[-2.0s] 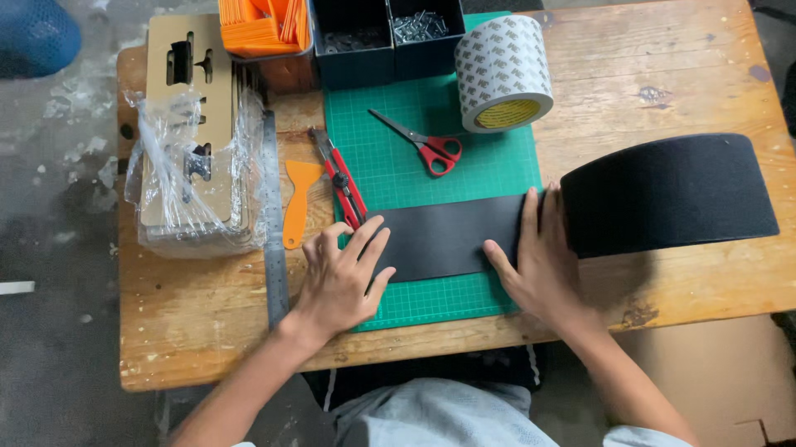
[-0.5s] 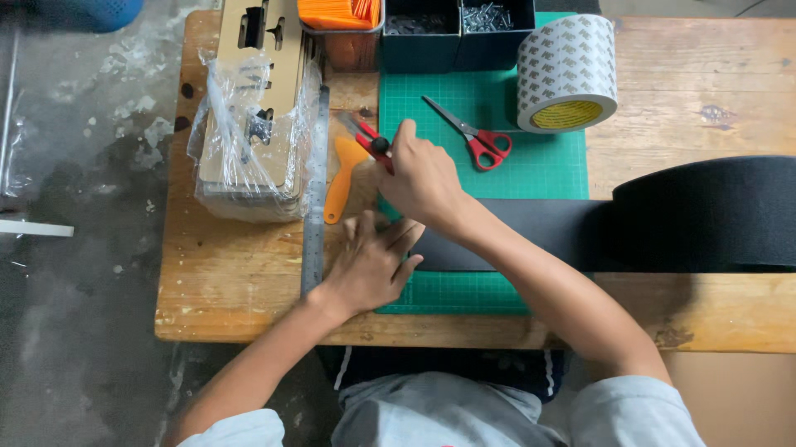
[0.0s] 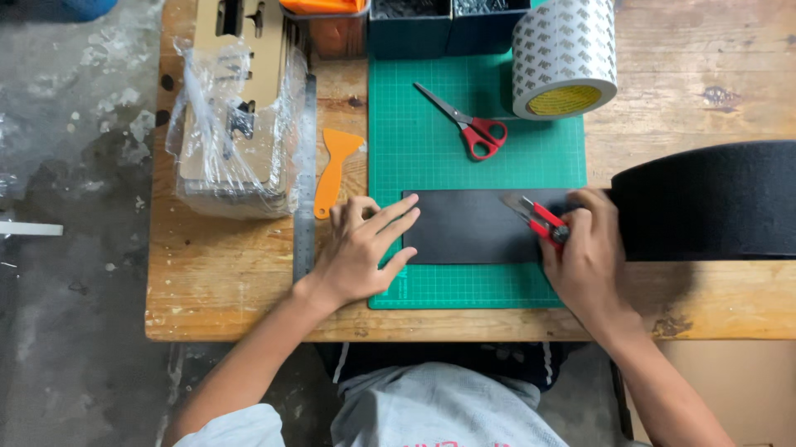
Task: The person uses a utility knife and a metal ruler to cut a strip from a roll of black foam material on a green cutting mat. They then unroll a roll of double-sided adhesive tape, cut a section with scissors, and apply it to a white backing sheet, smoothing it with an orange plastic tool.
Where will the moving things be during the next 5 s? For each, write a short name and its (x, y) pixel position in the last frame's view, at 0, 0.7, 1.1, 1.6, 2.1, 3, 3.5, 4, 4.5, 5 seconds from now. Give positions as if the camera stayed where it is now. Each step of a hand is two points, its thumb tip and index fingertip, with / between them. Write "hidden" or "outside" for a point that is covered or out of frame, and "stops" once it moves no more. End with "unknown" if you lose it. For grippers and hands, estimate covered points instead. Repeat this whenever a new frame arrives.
red utility knife: (545, 222) (553, 211) (553, 210) (553, 211) (556, 211) (283, 289) (276, 287) (277, 280) (281, 277) (279, 320)
metal ruler: (306, 192) (306, 192) (306, 192) (306, 192) (306, 192) (306, 192) (306, 192) (305, 183) (313, 186) (268, 347)
left hand: (412, 246)/(418, 210) (408, 245)/(414, 211) (408, 248)/(410, 212) (404, 250)/(407, 212) (402, 250)/(408, 212) (406, 267)/(401, 222) (390, 265)/(407, 206) (395, 271)/(411, 235) (397, 273)/(408, 275) (370, 394)/(391, 377)
right hand: (548, 231)/(565, 225) (546, 227)/(572, 223) (548, 229)/(574, 226) (542, 227)/(573, 222) (543, 227)/(575, 223) (329, 262)/(303, 262) (309, 256)/(294, 263) (303, 249)/(290, 258) (319, 251)/(289, 256) (303, 277)/(294, 287)

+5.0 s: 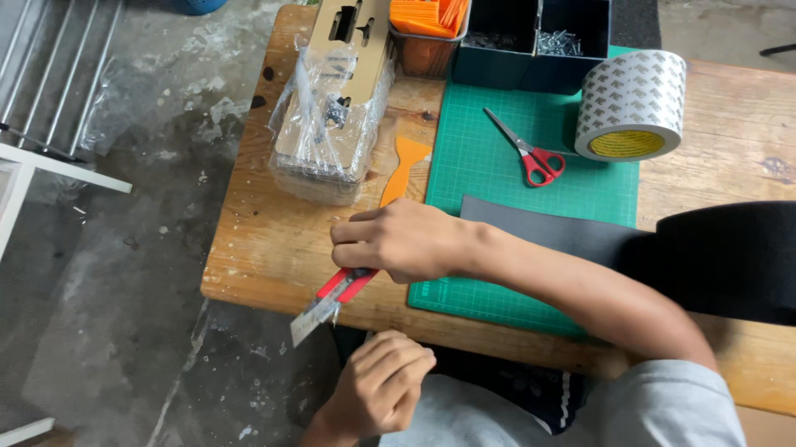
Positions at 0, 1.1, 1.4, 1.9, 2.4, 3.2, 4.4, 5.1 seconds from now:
red utility knife: (346, 284) (626, 398) (616, 372) (577, 347) (582, 258) (588, 259) (591, 265) (560, 275)
metal ruler: (326, 310) (592, 311) (597, 291) (590, 292) (595, 296) (598, 306) stops
left hand: (413, 372)/(433, 362) (457, 253)/(472, 233) (459, 253)/(472, 234) stops
right hand: (367, 255)/(360, 261) (604, 384)/(588, 374) (613, 371)/(602, 351) (603, 379)/(609, 365) (592, 277)/(625, 234) (596, 279)/(630, 231) (602, 265)/(633, 236) (582, 266)/(594, 248)

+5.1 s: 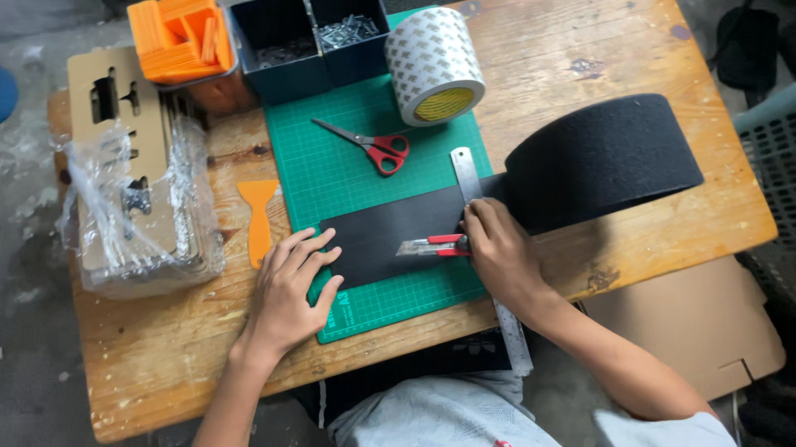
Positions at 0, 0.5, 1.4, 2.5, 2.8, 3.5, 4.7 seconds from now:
red utility knife: (445, 245) (459, 251) (461, 256) (457, 254) (466, 262) (527, 342) (532, 341)
metal ruler: (490, 261) (501, 263) (509, 264) (510, 258) (507, 262) (502, 264) (501, 267)
black foam strip: (396, 237) (400, 236) (401, 235) (395, 253) (389, 226) (403, 226) (401, 224)
left hand: (340, 276)/(340, 255) (342, 277)/(344, 255) (343, 278)/(346, 254) (476, 194)/(494, 196) (481, 205)/(490, 198) (485, 213)/(493, 192) (486, 214)/(495, 193)
right hand: (459, 228)/(463, 207) (484, 236)/(479, 212) (490, 238)/(482, 214) (478, 237)/(479, 217) (485, 243)/(486, 218) (522, 342)/(526, 320) (523, 334)/(522, 327)

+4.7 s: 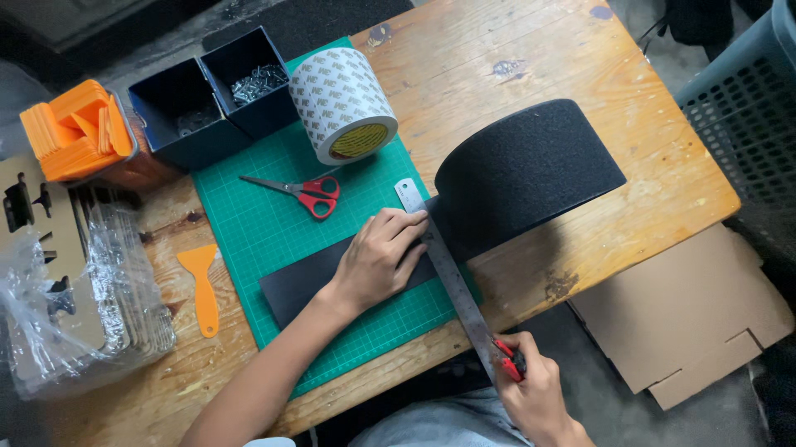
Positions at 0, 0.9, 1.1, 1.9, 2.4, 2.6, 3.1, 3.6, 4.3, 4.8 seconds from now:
red utility knife: (507, 359) (440, 248) (499, 220) (701, 94) (463, 318) (464, 319) (461, 320) (462, 322) (470, 236) (440, 221)
black foam roll: (529, 171) (529, 171) (556, 149) (648, 109) (687, 98) stops
right hand: (496, 354)/(496, 346) (433, 239)/(467, 201) (516, 185)/(549, 180) (696, 103)/(726, 105) (464, 300)/(479, 288) (466, 301)/(477, 284) (453, 318)/(468, 294) (457, 316)/(471, 296) (472, 265)/(474, 238) (452, 262)/(451, 212)

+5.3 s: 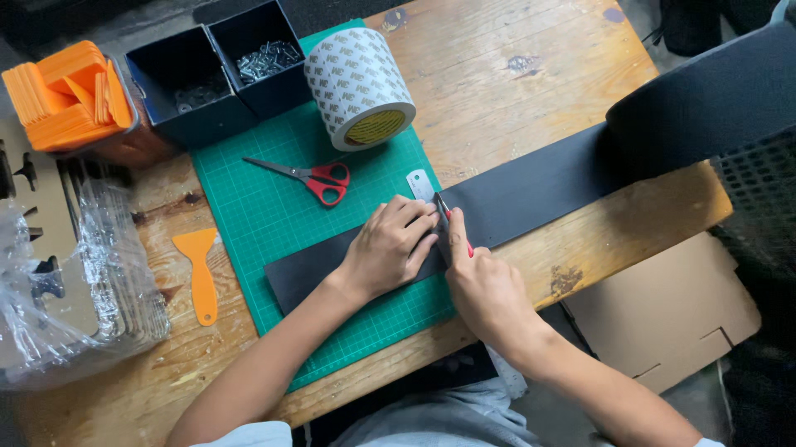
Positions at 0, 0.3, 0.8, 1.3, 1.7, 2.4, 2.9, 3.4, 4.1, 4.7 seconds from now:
red utility knife: (450, 222) (478, 275) (522, 291) (479, 300) (529, 246) (446, 218) (499, 244) (780, 110) (620, 140) (633, 27)
metal ruler: (463, 281) (467, 288) (475, 308) (460, 289) (515, 248) (439, 232) (439, 270) stops
black foam roll: (706, 99) (706, 99) (706, 99) (706, 99) (706, 99) (706, 99) (706, 99) (686, 111) (493, 172) (519, 49)
black foam strip: (342, 261) (344, 262) (344, 266) (338, 263) (349, 262) (338, 271) (333, 278) (335, 279) stops
left hand: (434, 236)/(437, 226) (436, 236)/(436, 220) (434, 237)/(437, 220) (435, 241)/(431, 226) (432, 244)/(425, 229) (412, 253)/(414, 230) (412, 252)/(431, 215) (415, 253)/(424, 230) (424, 264)/(423, 226) (495, 168)/(454, 99)
right hand: (461, 266)/(458, 214) (485, 327)/(483, 267) (520, 321)/(525, 294) (472, 321)/(493, 312) (522, 265)/(542, 268) (437, 235)/(464, 229) (505, 264)/(535, 248) (739, 103)/(786, 96) (572, 207)/(559, 115) (546, 76)/(594, 47)

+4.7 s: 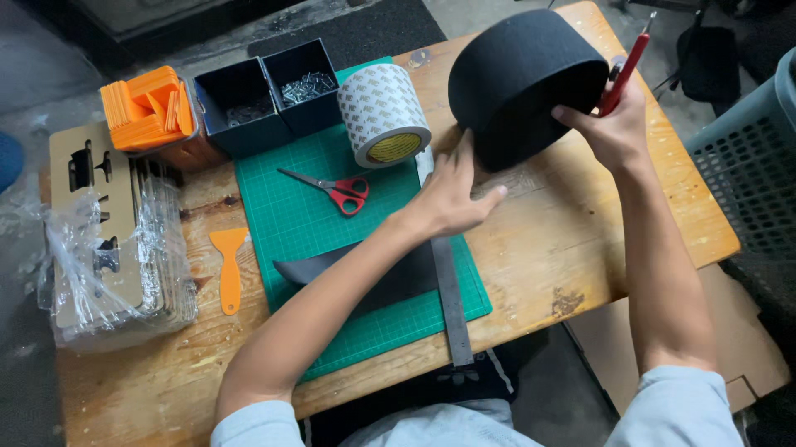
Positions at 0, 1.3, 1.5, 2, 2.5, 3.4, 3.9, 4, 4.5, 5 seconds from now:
red utility knife: (626, 72) (502, 196) stops
metal ruler: (444, 261) (413, 261) (445, 234) (476, 274) stops
black foam strip: (361, 273) (343, 280) (356, 279) (348, 282) (251, 214) stops
white patterned tape roll: (383, 115) (383, 115) (383, 115) (383, 115) (383, 115) (425, 208) (426, 242) (432, 241) (431, 244) (440, 243)
left hand: (502, 190)/(468, 128) (402, 268)/(414, 237) (402, 271)/(406, 249) (364, 313)/(366, 277) (271, 261)/(265, 224) (372, 253)/(391, 233) (396, 288)/(410, 284) (392, 262)/(405, 244) (389, 228)/(394, 223) (366, 242)/(367, 245)
right hand: (553, 112)/(596, 88) (430, 281)/(438, 248) (479, 253)/(480, 238) (429, 241)/(436, 236) (330, 191)/(339, 186) (436, 241)/(409, 159) (446, 279)/(416, 201) (447, 280)/(418, 201) (452, 282)/(422, 204) (504, 243)/(523, 179)

